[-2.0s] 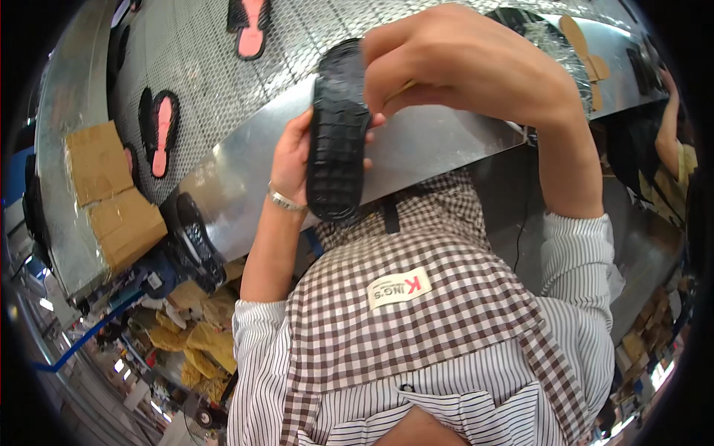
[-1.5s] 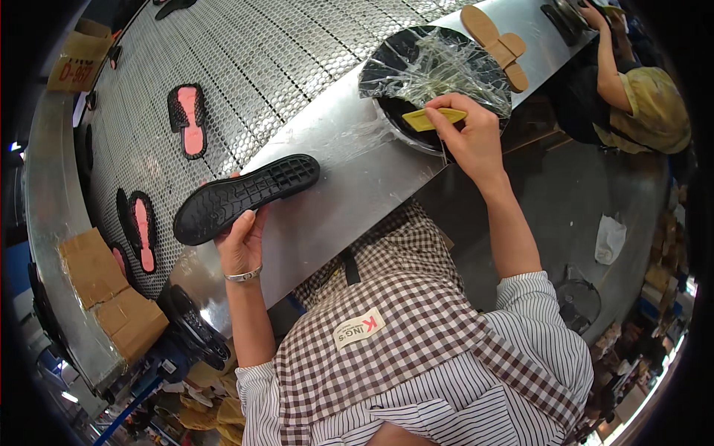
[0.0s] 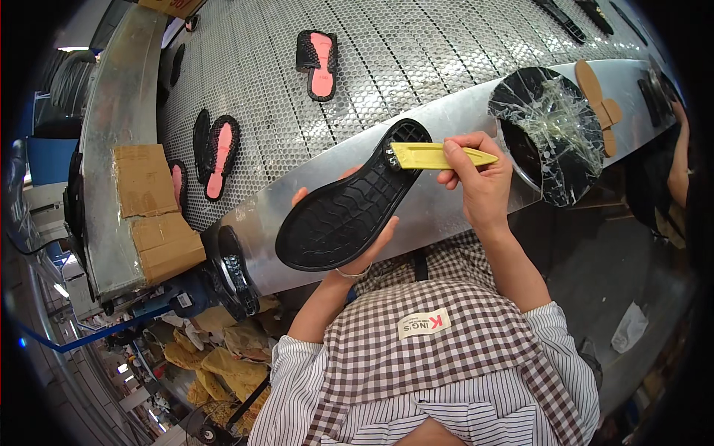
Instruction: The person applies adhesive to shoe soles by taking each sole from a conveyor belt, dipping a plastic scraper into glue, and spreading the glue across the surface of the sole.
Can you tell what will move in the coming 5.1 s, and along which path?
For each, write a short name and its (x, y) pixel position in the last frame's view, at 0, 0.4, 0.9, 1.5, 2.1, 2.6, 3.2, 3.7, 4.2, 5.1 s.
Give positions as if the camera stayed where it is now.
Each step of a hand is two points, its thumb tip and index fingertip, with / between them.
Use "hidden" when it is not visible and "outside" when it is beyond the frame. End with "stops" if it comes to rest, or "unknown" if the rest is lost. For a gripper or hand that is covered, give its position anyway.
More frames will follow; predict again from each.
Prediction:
yellow plastic glue scraper: (441, 156) (401, 174) (366, 206) (351, 203) (386, 150) (363, 167) (392, 128) (389, 132) (368, 182) (392, 138)
black shoe sole: (349, 203) (356, 184) (344, 167) (345, 181) (309, 189) (335, 199) (351, 207) (353, 208) (351, 206) (361, 207)
left hand: (398, 225)/(360, 177) (387, 186)/(347, 157) (334, 161)/(330, 141) (417, 201)/(359, 145) (263, 205)/(325, 172) (287, 203)/(350, 182) (307, 205)/(370, 195) (307, 205)/(371, 193) (307, 188)/(369, 182) (323, 196)/(379, 195)
right hand: (452, 143)/(450, 144) (411, 160)/(409, 162) (369, 197)/(369, 196) (352, 198)/(349, 190) (396, 136)/(394, 131) (365, 154)/(366, 152) (396, 114)/(396, 115) (393, 116)/(394, 117) (367, 162)/(370, 163) (398, 123)/(400, 125)

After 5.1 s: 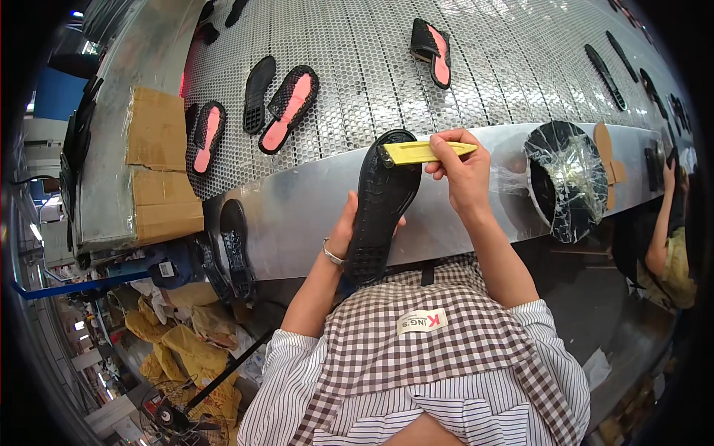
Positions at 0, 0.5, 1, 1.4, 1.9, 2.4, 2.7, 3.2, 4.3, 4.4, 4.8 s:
yellow plastic glue scraper: (426, 151) (443, 149) (446, 154) (428, 155) (431, 152) (427, 164) (391, 176) (427, 145) (543, 195) (544, 192) (558, 202)
black shoe sole: (380, 206) (383, 208) (379, 205) (381, 205) (382, 200) (370, 196) (374, 192) (380, 182) (423, 80) stops
black shoe sole: (258, 94) (258, 94) (258, 94) (258, 94) (258, 94) (258, 94) (258, 94) (258, 94) (245, 85) (218, 83) (345, 101)
left hand: (347, 188)/(398, 200) (353, 193)/(399, 201) (344, 189)/(396, 195) (348, 192)/(397, 196) (362, 209)/(387, 187) (335, 193)/(383, 183) (337, 172)/(391, 177) (351, 152)/(403, 160) (299, 82)/(255, 74) (285, 72)/(238, 70) (312, 125)/(316, 103)
right hand: (435, 138)/(435, 141) (453, 140)/(451, 142) (453, 144)/(452, 146) (441, 146)/(438, 147) (442, 146)/(440, 147) (434, 154)/(433, 156) (408, 194)/(410, 188) (436, 148)/(436, 141) (560, 193)/(557, 189) (561, 192)/(558, 188) (566, 201)/(567, 199)

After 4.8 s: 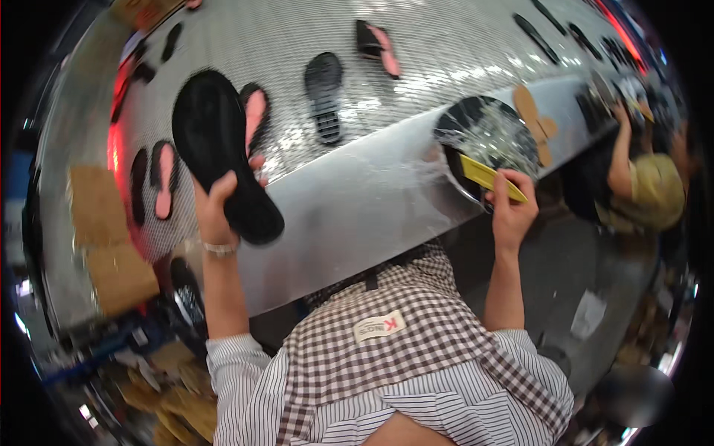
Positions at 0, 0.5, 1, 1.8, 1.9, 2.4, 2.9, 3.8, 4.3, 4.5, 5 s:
yellow plastic glue scraper: (491, 178) (478, 177) (464, 174) (379, 168) (366, 177) (334, 226) (332, 263) (345, 185) (470, 183) (473, 182) (437, 193)
black shoe sole: (225, 156) (340, 195) (322, 208) (331, 227) (326, 229) (299, 210) (304, 225) (307, 222) (296, 205) (288, 202) (276, 221)
left hand: (228, 170)/(230, 146) (285, 187)/(328, 174) (277, 200)/(326, 195) (299, 208)/(348, 209) (300, 206)/(347, 207) (292, 174)/(328, 170) (300, 180)/(336, 178) (281, 189)/(326, 194) (275, 221)/(249, 174) (278, 223)/(244, 179) (294, 252)/(257, 213)
right hand: (499, 175)/(500, 173) (482, 170)/(483, 169) (477, 164)/(474, 167) (387, 155)/(385, 156) (374, 162)/(372, 163) (337, 215)/(337, 217) (330, 261)/(329, 257) (362, 191)/(372, 181) (475, 177)/(477, 173) (476, 176)/(477, 173) (451, 180)/(447, 180)

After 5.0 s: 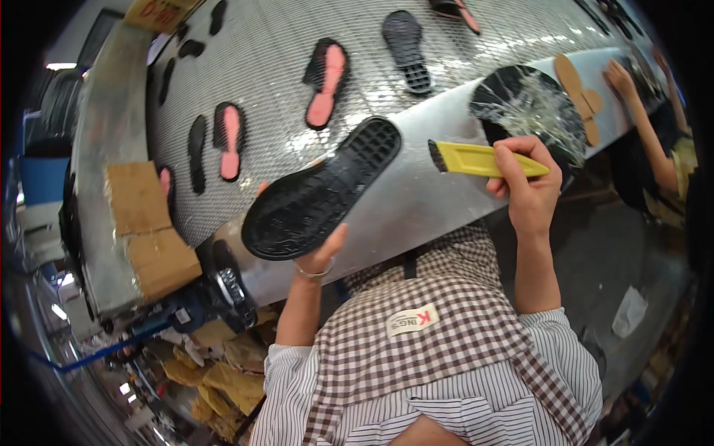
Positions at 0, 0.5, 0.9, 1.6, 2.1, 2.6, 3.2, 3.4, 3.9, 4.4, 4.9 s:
yellow plastic glue scraper: (486, 161) (420, 146) (410, 155) (364, 179) (336, 205) (335, 200) (354, 175) (335, 193) (334, 168) (340, 147) (341, 161)
black shoe sole: (321, 193) (317, 209) (322, 212) (322, 191) (317, 173) (344, 177) (335, 179) (338, 177) (340, 180) (332, 189) (340, 193)
left hand: (341, 227)/(302, 189) (350, 240)/(308, 194) (353, 244)/(313, 202) (356, 225)/(342, 189) (321, 177)/(362, 163) (384, 201)/(382, 187) (371, 196)/(348, 165) (375, 199)/(359, 176) (366, 216)/(344, 167) (283, 201)/(345, 171) (292, 194)/(350, 174)
right hand: (500, 147)/(495, 147) (432, 134)/(429, 133) (421, 141)/(417, 142) (371, 165)/(368, 168) (341, 194)/(339, 196) (332, 191)/(336, 190) (354, 166)/(354, 161) (334, 177)/(335, 175) (334, 159)/(333, 157) (344, 133)/(344, 133) (357, 158)/(359, 153)

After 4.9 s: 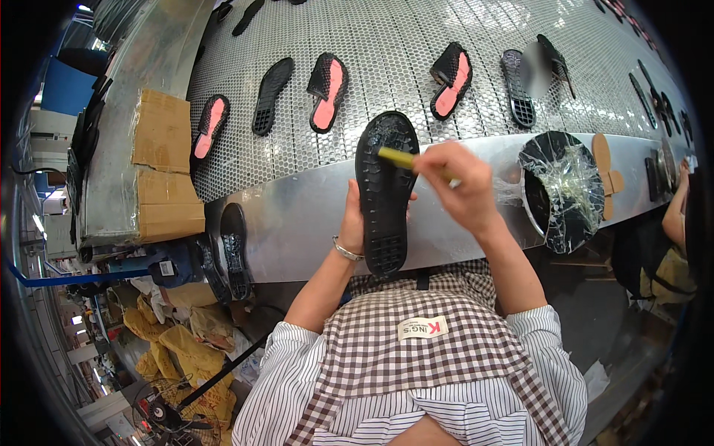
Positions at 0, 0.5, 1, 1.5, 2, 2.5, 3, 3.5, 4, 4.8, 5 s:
yellow plastic glue scraper: (411, 163) (439, 177) (472, 196) (479, 200) (562, 216) (544, 212) (517, 200) (454, 175) (403, 195) (381, 255) (361, 263)
black shoe sole: (386, 192) (405, 86) stops
black shoe sole: (271, 96) (271, 96) (271, 96) (287, 110) (599, 125) (637, 218) (449, 199) (390, 217) (364, 218) (353, 213) (366, 209)
left hand: (343, 177)/(402, 177) (338, 78)/(360, 79) (280, 126)/(266, 116) (279, 133)/(256, 120) (303, 158)/(299, 131) (324, 171)/(371, 166) (328, 192)/(378, 197) (341, 205)/(388, 216) (349, 189)/(388, 196) (354, 175)/(388, 175) (361, 181)/(387, 184)
right hand: (427, 165)/(429, 162) (440, 185)/(443, 179) (481, 199)/(482, 194) (484, 204)/(485, 198) (567, 213)/(567, 212) (548, 207)/(548, 207) (531, 194)/(527, 195) (468, 166)/(465, 166) (412, 181)/(409, 185) (379, 247)/(380, 242) (366, 263)/(373, 255)

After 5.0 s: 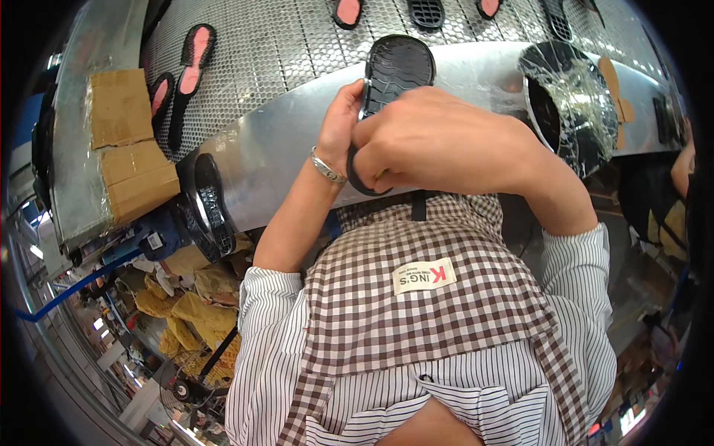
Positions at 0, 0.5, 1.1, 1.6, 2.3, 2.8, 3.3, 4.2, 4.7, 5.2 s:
yellow plastic glue scraper: (382, 173) (490, 143) (564, 127) (560, 125) (470, 82) (454, 87) (400, 101) (370, 112) (400, 63) (380, 51)
black shoe sole: (389, 98) (382, 142) (331, 90) (326, 90) (337, 116) (343, 122) (348, 104) (356, 96) (339, 86) (344, 104)
left hand: (364, 85)/(397, 85) (367, 90)/(406, 107) (321, 107)/(297, 60) (333, 114)/(287, 69) (370, 162)/(296, 104) (378, 165)/(316, 109) (303, 108)/(363, 81) (423, 124)/(371, 64) (391, 129)/(370, 75) (284, 124)/(370, 96)
right hand: (388, 171)/(396, 161) (409, 142)/(416, 125) (571, 123)/(572, 120) (568, 116)/(565, 116) (489, 74)/(482, 73) (470, 75)/(462, 76) (415, 87)/(409, 89) (370, 99)/(372, 98) (404, 53)/(402, 51) (393, 34)/(387, 36)

